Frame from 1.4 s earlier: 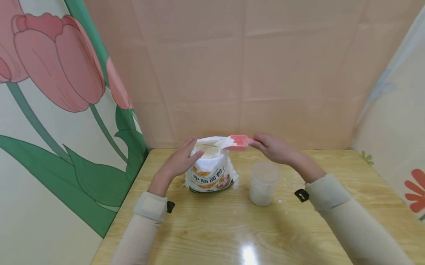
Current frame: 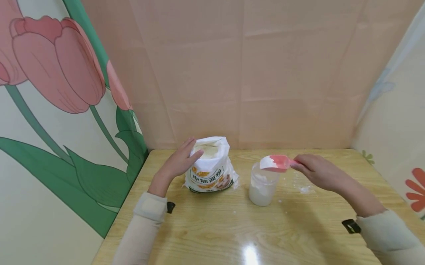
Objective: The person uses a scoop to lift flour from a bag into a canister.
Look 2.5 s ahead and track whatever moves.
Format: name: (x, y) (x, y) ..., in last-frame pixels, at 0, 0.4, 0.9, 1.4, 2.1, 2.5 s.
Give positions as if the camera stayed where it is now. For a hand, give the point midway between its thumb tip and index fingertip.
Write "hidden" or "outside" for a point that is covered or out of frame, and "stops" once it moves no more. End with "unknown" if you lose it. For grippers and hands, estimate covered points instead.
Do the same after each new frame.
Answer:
pink plastic scoop: (279, 163) (280, 164) (277, 164) (273, 159) (262, 149) (242, 138)
right hand: (300, 169) (303, 168) (295, 162) (291, 154) (283, 145) (264, 136)

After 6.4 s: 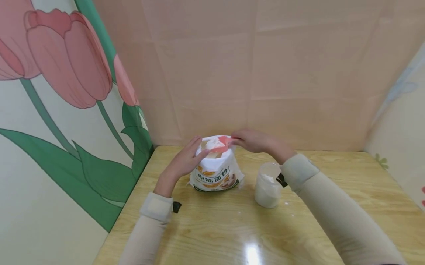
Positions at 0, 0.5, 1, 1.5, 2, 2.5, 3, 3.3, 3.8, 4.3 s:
pink plastic scoop: (221, 144) (225, 142) (233, 140) (246, 142) (260, 144) (275, 152) (285, 162) (287, 166) (283, 164) (278, 159)
right hand: (238, 144) (244, 143) (254, 143) (269, 146) (280, 149) (295, 158) (307, 167) (312, 169) (303, 163) (296, 154)

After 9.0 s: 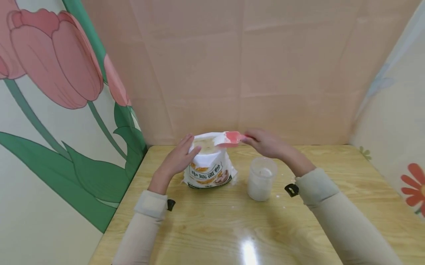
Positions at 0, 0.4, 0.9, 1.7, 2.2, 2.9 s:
pink plastic scoop: (231, 139) (252, 145) (271, 154) (274, 159) (274, 156) (280, 157)
right hand: (251, 142) (273, 150) (291, 158) (292, 158) (290, 151) (306, 161)

